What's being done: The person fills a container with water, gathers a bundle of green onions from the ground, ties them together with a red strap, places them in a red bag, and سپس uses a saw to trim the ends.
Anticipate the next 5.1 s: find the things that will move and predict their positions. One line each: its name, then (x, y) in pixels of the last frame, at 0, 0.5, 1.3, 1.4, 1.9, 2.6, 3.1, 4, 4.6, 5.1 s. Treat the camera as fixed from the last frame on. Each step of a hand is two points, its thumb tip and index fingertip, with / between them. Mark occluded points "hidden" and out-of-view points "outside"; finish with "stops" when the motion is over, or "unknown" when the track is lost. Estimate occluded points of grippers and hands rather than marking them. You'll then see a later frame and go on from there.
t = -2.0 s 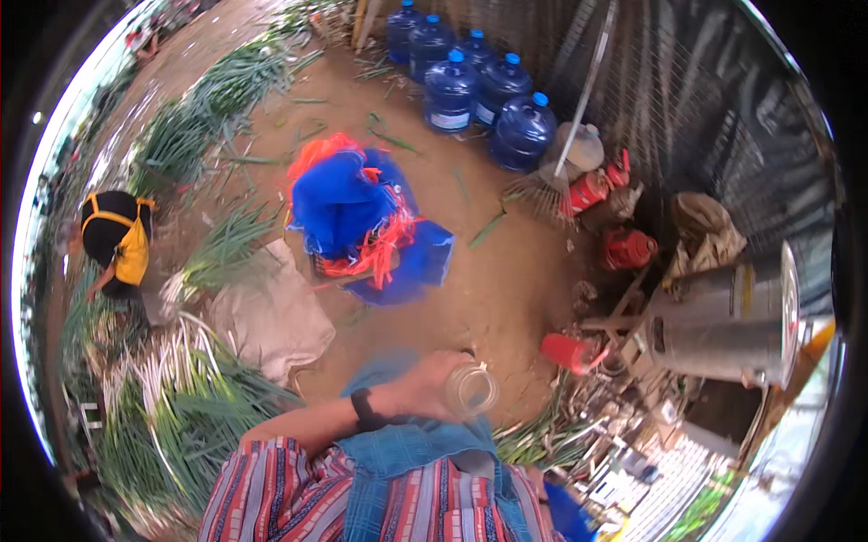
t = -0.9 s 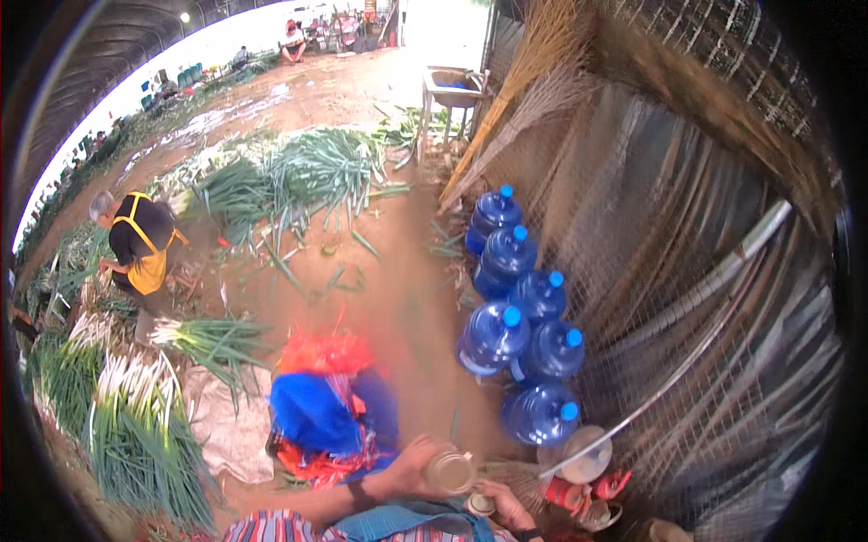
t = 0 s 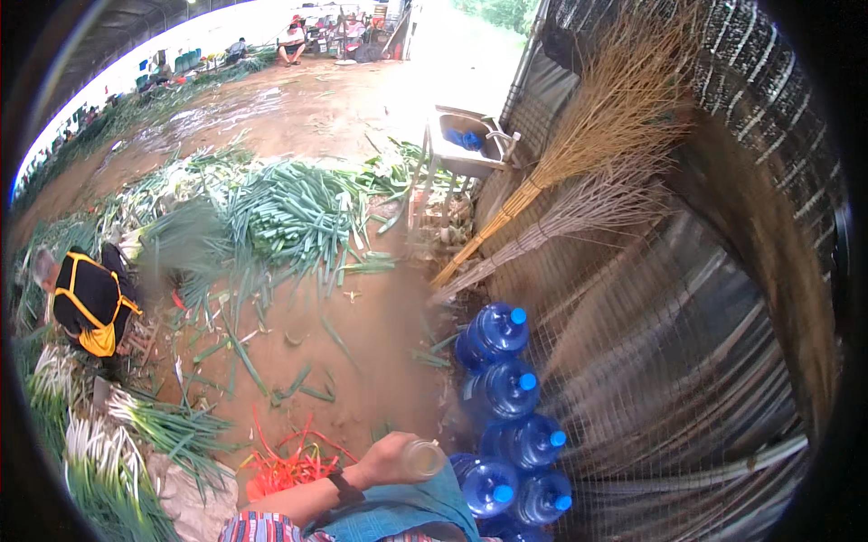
clear water bottle: (419, 459) (430, 310) (458, 142) (464, 142) (465, 141) (465, 152) (459, 145) (536, 233) (570, 430) (557, 507)
left hand: (429, 473)/(425, 444) (438, 327)/(435, 301) (463, 154)/(466, 138) (466, 151)/(468, 136) (470, 138)/(470, 142) (464, 139)/(473, 150) (459, 138)/(467, 153) (541, 225)/(542, 246) (587, 416)/(578, 437) (578, 494)/(567, 513)
right hand: (483, 501)/(485, 501) (501, 428)/(497, 435) (468, 326)/(467, 332) (476, 319)/(475, 325) (450, 268)/(447, 275) (382, 259)/(372, 269) (357, 261)/(346, 268) (301, 328)/(294, 324) (302, 393)/(295, 387) outside/(320, 541)

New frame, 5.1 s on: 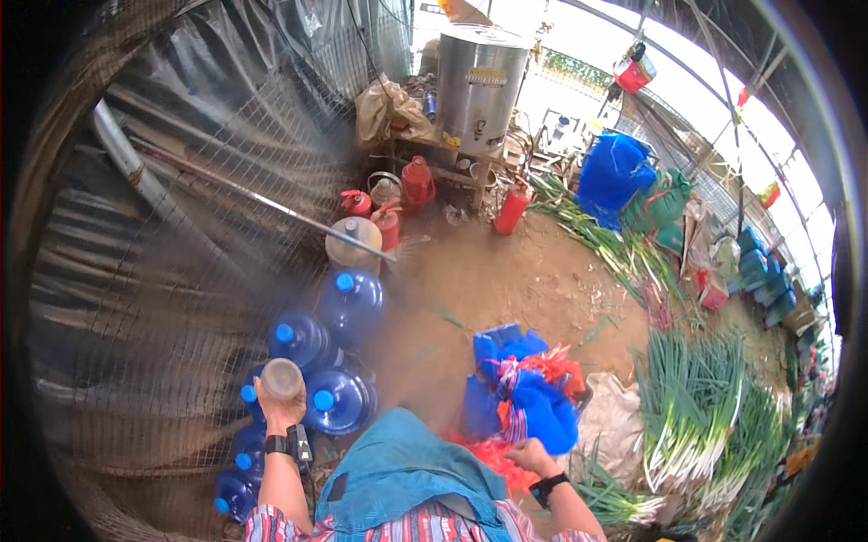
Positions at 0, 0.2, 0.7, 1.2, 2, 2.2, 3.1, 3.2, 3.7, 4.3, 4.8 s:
clear water bottle: (282, 381) (312, 314) (377, 200) (430, 185) (468, 162) (471, 164) (469, 160) stops
left hand: (257, 375)/(278, 365) (289, 308)/(311, 299) (356, 192)/(375, 188) (425, 170)/(424, 181) (476, 164)/(465, 163) (479, 168)/(467, 164) (478, 161)/(467, 155) stops
right hand: (500, 464)/(506, 462) (496, 403)/(491, 402) (531, 328)/(529, 338) (548, 183)/(548, 188) (478, 139)/(479, 131) (488, 152)/(482, 140) (492, 160)/(484, 144) stops

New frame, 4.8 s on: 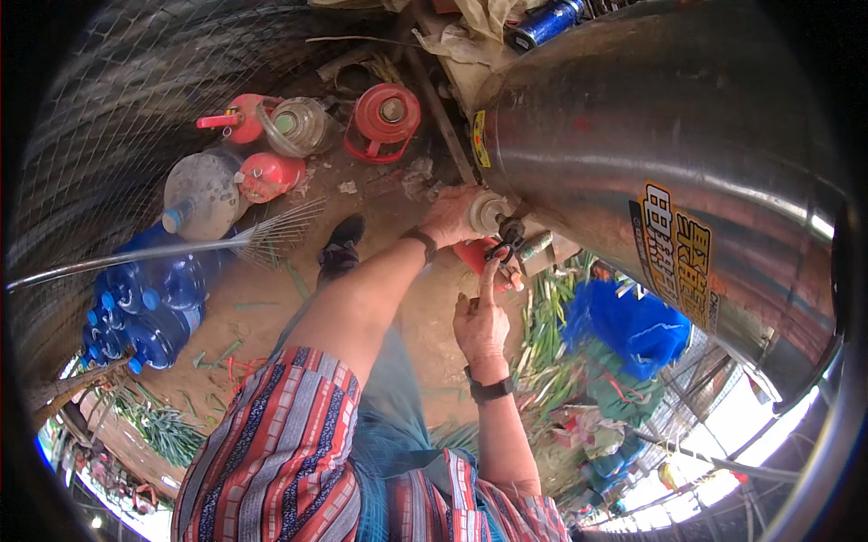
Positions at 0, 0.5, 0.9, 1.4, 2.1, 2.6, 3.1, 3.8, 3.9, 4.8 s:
clear water bottle: (481, 213) (483, 215) (484, 215) (480, 212) (483, 214) (482, 214) (486, 212) (485, 214) (486, 215) (446, 268)
left hand: (493, 236)/(493, 196) (494, 232)/(494, 202) (494, 239)/(502, 202) (489, 233)/(494, 199) (492, 235)/(496, 200) (492, 233)/(497, 199) (492, 227)/(494, 199) (492, 225)/(496, 200) (492, 225)/(496, 201) (444, 279)/(452, 254)
right hand: (463, 301)/(498, 261) (459, 299)/(497, 264) (459, 303)/(499, 265) (459, 302)/(497, 263) (458, 300)/(499, 265) (458, 300)/(500, 265) (459, 301)/(502, 266) (460, 302)/(503, 268) (461, 302)/(505, 268) (436, 369)/(413, 372)

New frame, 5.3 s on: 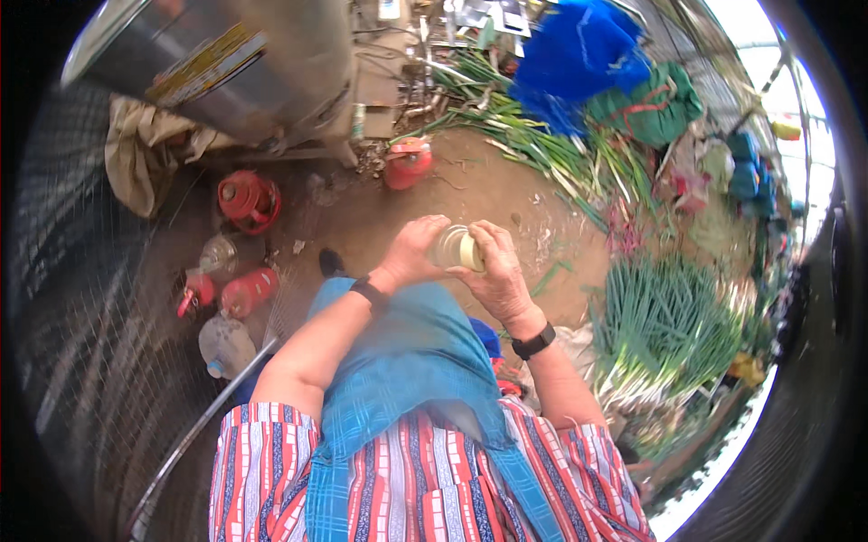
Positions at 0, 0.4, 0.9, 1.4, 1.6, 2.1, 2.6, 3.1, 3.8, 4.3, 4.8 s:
clear water bottle: (448, 248) (505, 257) (550, 273) (624, 285) (648, 271) (685, 265) (716, 271) (733, 267) (753, 260) (756, 263) (739, 283)
pale yellow bottle cap: (471, 251) (534, 263) (586, 285) (646, 293) (673, 280) (713, 271) (733, 279) (746, 271) (757, 264) (758, 267) (740, 287)
left hand: (450, 258)/(444, 215) (498, 273)/(515, 235) (537, 295)/(564, 269) (614, 289)/(634, 276) (639, 284)/(655, 267) (681, 271)/(690, 264) (713, 277)/(718, 271) (733, 271)/(734, 270) (748, 262)/(750, 261) (753, 262)/(754, 261) (730, 221)/(725, 221)
right hand: (458, 259)/(475, 220) (536, 284)/(545, 243) (587, 301)/(596, 275) (645, 291)/(648, 295) (669, 287)/(679, 280) (713, 272)/(713, 275) (731, 280)/(734, 278) (745, 268)/(746, 270) (756, 260)/(757, 264) (759, 263)/(757, 268) (741, 282)/(739, 292)

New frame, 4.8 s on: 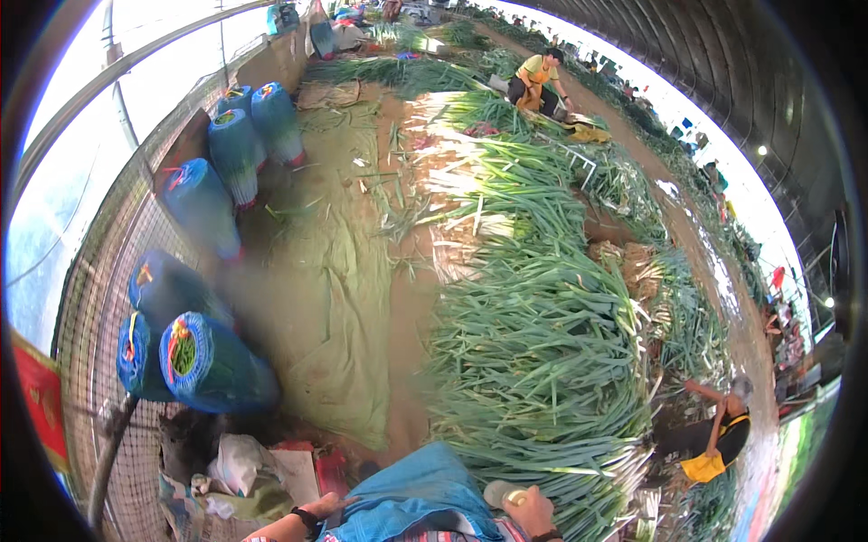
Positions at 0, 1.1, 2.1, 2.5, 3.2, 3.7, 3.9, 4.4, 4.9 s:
clear water bottle: (503, 496) hidden (447, 156) (432, 129) (415, 98) (410, 81) (408, 75) (404, 63) hidden
pale yellow bottle cap: (517, 499) hidden (457, 155) (441, 127) (421, 97) (415, 79) (413, 74) (409, 61) hidden
left hand: (350, 513)/(351, 502) (373, 237)/(374, 244) (354, 171)/(348, 187) (357, 102)/(351, 107) (338, 126)/(335, 130) (334, 75)/(333, 78) (341, 60)/(342, 64) (350, 83)/(349, 86) (343, 55)/(343, 58)
right hand: (502, 501)/(527, 495) (488, 306)/(506, 313) (449, 152)/(460, 157) (429, 126)/(437, 130) (418, 96)/(428, 98) (409, 82)/(417, 83) (407, 80)/(415, 82) (405, 61)/(412, 62) (399, 63)/(405, 64)

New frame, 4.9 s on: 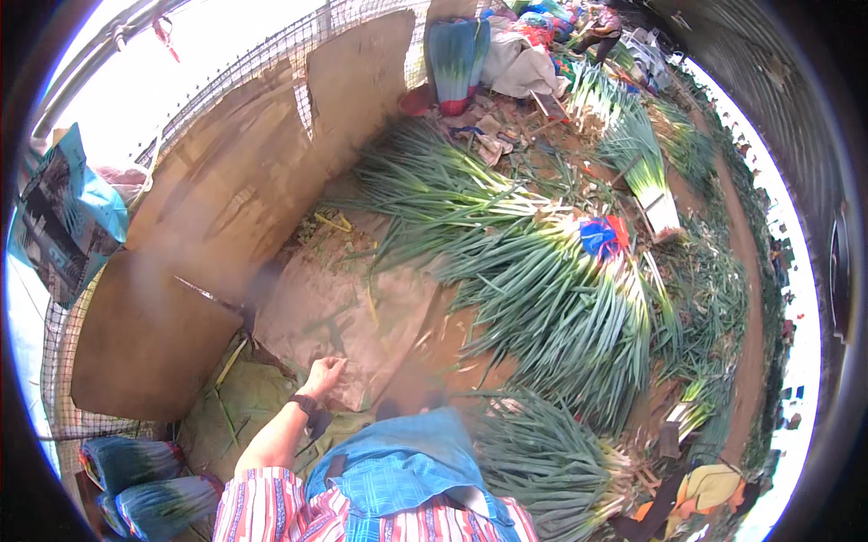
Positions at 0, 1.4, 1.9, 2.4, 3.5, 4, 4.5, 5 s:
clear water bottle: hidden hidden (561, 202) (559, 142) (554, 70) (504, 69) (492, 71) (482, 72)
pale yellow bottle cap: hidden hidden (571, 208) (566, 143) (556, 70) (506, 69) (493, 70) (481, 72)
left hand: (345, 360)/(346, 364) (413, 160)/(410, 167) (376, 202)/(368, 208) (459, 119)/(454, 121) (537, 76)/(532, 75) (518, 77)/(510, 80) stops
right hand: (489, 491)/(505, 492) (494, 383)/(497, 391) (560, 217)/(574, 227) (556, 148)/(567, 158) (555, 77)/(558, 77) (503, 74)/(507, 74) (480, 79)/(481, 78) (513, 95)/(514, 98)

